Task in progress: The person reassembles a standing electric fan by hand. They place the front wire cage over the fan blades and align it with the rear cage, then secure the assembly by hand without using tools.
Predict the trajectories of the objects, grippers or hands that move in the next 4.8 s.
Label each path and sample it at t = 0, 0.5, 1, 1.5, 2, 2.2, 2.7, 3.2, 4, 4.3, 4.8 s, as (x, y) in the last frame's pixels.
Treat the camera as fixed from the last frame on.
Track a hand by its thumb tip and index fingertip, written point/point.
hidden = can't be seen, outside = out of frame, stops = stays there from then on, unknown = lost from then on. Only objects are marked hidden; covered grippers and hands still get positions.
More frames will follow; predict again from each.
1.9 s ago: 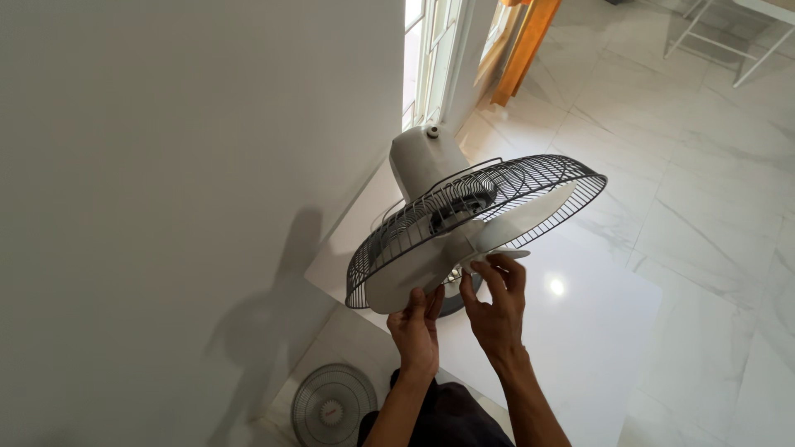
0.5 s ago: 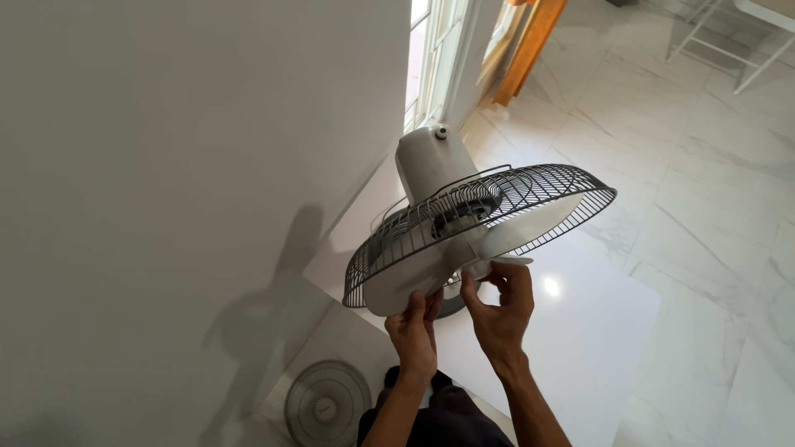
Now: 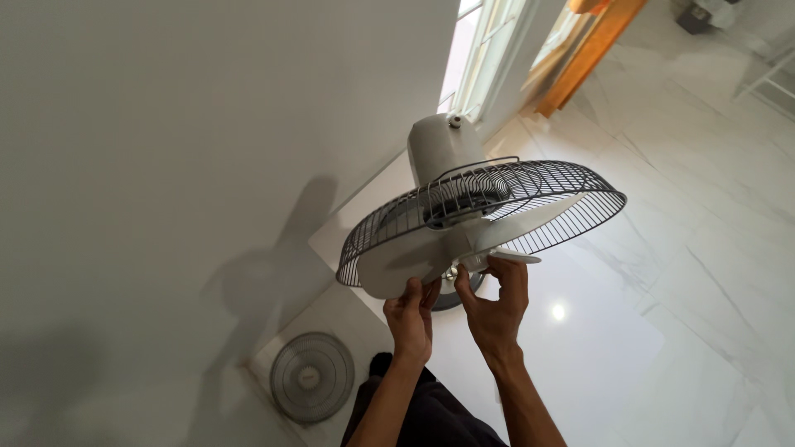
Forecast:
left hand: (415, 280)/(420, 271) (409, 283)/(415, 274) (399, 289)/(406, 280) stops
right hand: (458, 268)/(483, 255) (454, 279)/(491, 261) (453, 277)/(483, 265) (451, 282)/(481, 269) (452, 280)/(484, 266) (450, 280)/(475, 265) (449, 281)/(473, 266) (470, 277)/(476, 271) stops

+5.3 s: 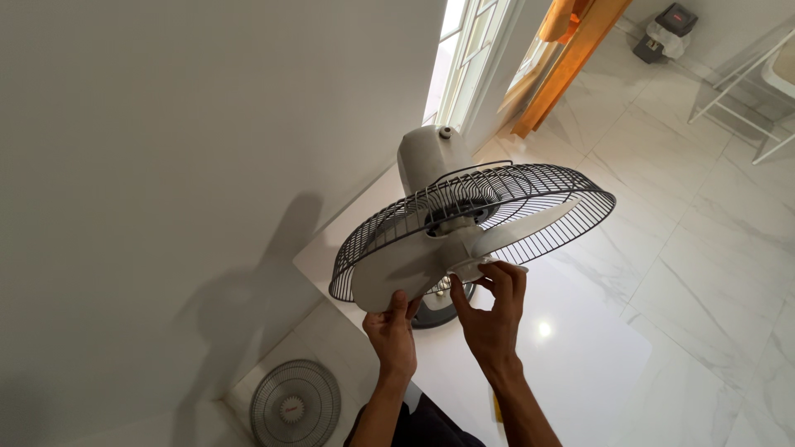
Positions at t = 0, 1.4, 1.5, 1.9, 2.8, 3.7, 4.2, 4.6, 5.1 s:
right hand: (452, 280)/(478, 263) (458, 284)/(476, 266) (460, 285)/(475, 266) (463, 286)/(473, 269) (478, 292)/(466, 274) (461, 287)/(492, 267) stops

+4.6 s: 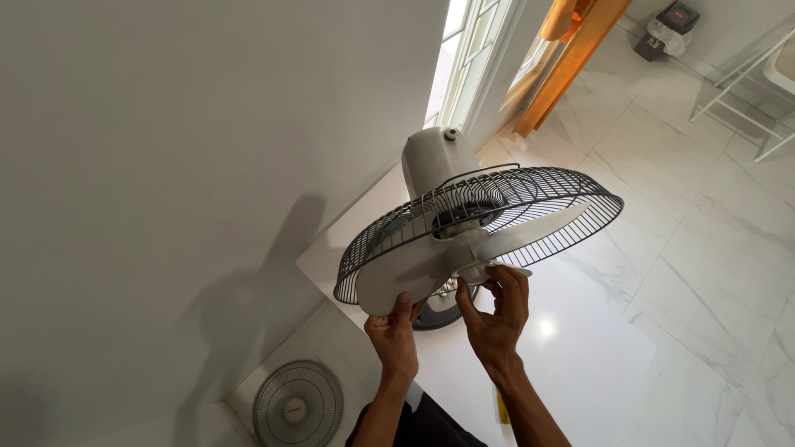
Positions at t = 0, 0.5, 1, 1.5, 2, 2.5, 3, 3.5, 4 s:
white blade lock cap: (473, 273) (476, 271) (475, 269) (476, 272) (478, 270) (458, 263) stops
grey three-blade fan propeller: (466, 252) (468, 251) (467, 249) (468, 252) (469, 251) (459, 245) (449, 249) stops
left hand: (405, 294)/(413, 292) (403, 293)/(411, 288) (407, 293)/(414, 289) (406, 295)/(413, 289) (406, 293)/(412, 288) (350, 301)/(338, 289) (345, 287)/(341, 274) stops
right hand: (460, 282)/(483, 264) (458, 285)/(490, 271) (462, 280)/(487, 264) (459, 282)/(487, 266) (457, 285)/(497, 265) (501, 273)/(515, 257) (507, 264)/(512, 255) (516, 242)/(523, 230) (520, 249)/(527, 234)

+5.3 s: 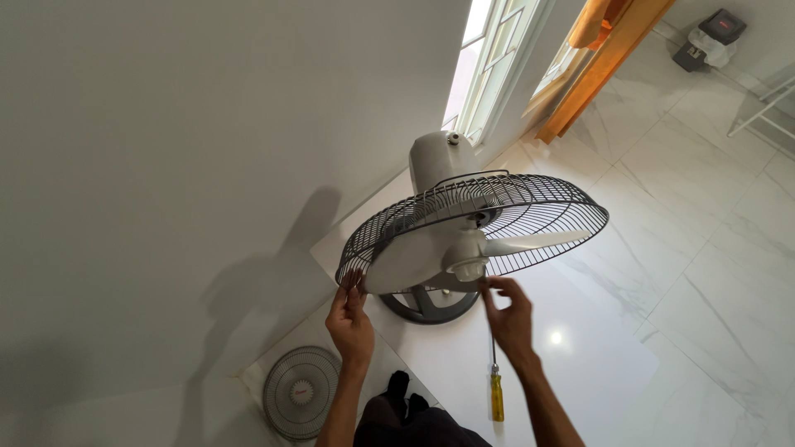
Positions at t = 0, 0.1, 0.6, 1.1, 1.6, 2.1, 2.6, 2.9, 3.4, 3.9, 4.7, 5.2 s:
left hand: (354, 291)/(355, 274) (354, 290)/(356, 277) (354, 291)/(355, 275) (355, 291)/(356, 276) (355, 292)/(355, 276) (359, 289)/(356, 274) (360, 292)/(360, 276) (361, 291)/(361, 276) (362, 291)/(361, 276) (360, 294)/(362, 277) (362, 294)/(361, 277) (370, 288)/(365, 271)
right hand: (481, 286)/(485, 278) (498, 279)/(503, 275) (538, 257)/(547, 246) (537, 257)/(546, 245) (497, 281)/(504, 275) (486, 283)/(489, 273) (524, 256)/(526, 250) (518, 255)/(517, 249) (506, 272)/(509, 266) (457, 290)/(464, 278) (473, 288)/(477, 284) (530, 262)/(540, 259)

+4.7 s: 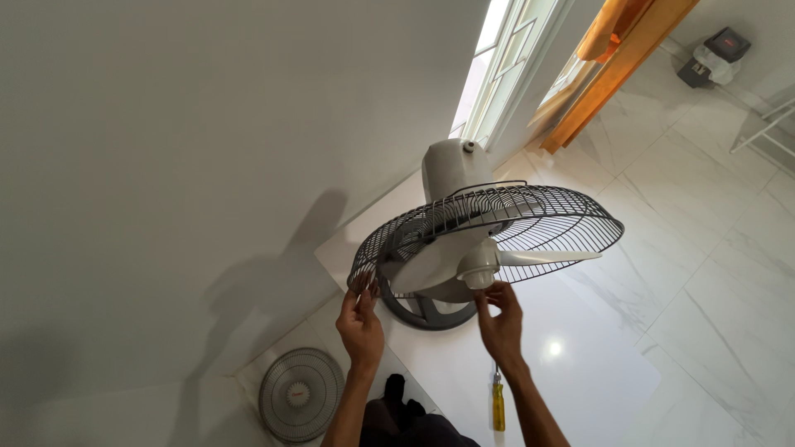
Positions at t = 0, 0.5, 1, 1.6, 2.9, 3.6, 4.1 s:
grey three-blade fan propeller: (475, 261) (481, 249) (476, 249) (484, 252) (480, 247) (482, 248) (492, 246)
left hand: (367, 292)/(367, 275) (375, 287)/(370, 270) (367, 285)/(362, 267) (372, 288)/(371, 268) (370, 284)/(370, 265) (375, 286)/(373, 267) (382, 284)/(377, 264)
right hand: (477, 291)/(481, 287) (536, 268)/(546, 265) (526, 275)/(533, 269) (470, 288)/(476, 286) (517, 274)/(526, 271) (537, 266)/(549, 263) (487, 284)/(495, 279)

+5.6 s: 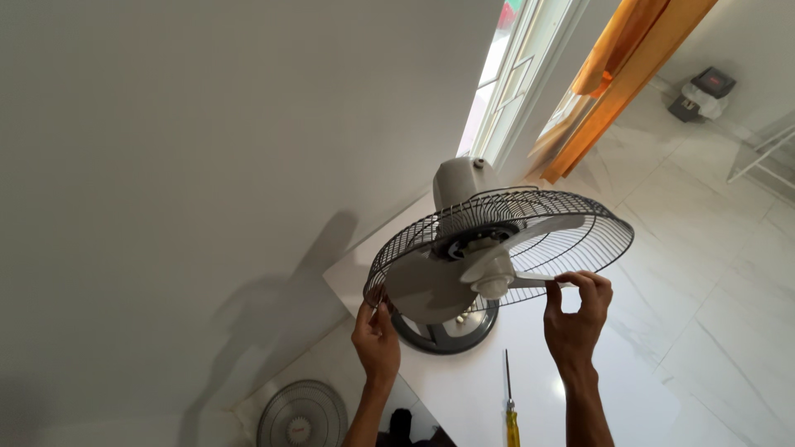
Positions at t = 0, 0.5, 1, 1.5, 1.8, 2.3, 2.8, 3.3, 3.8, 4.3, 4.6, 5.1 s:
grey three-blade fan propeller: (487, 269) (490, 267) (493, 269) (488, 270) (490, 268) (490, 267) (490, 266) (491, 269) (495, 274) (525, 257) stops
yellow-handled screwdriver: (509, 405) (509, 405) (509, 405) (509, 405) (509, 405) (509, 405) (509, 405) (509, 405) (509, 405) (509, 405) (509, 405) (547, 360)
left hand: (385, 307)/(380, 289) (385, 305)/(380, 286) (386, 306)/(382, 287) (383, 306)/(381, 289) (383, 304)/(383, 288) (386, 306)/(380, 289) (384, 306)/(380, 289) (388, 309)/(382, 290) (385, 310)/(382, 292) (405, 332)/(386, 311) (440, 363)/(424, 341) (460, 402)/(442, 380)
right hand: (548, 283)/(559, 280) (524, 292)/(534, 289) (478, 306)/(484, 302) (454, 308)/(460, 306) (467, 306)/(472, 297) (520, 298)/(530, 294) (550, 279)/(561, 274) (509, 299)/(519, 295) (483, 310)/(489, 309) (497, 336)/(514, 322) (515, 371)/(530, 354) (508, 383)/(516, 364)

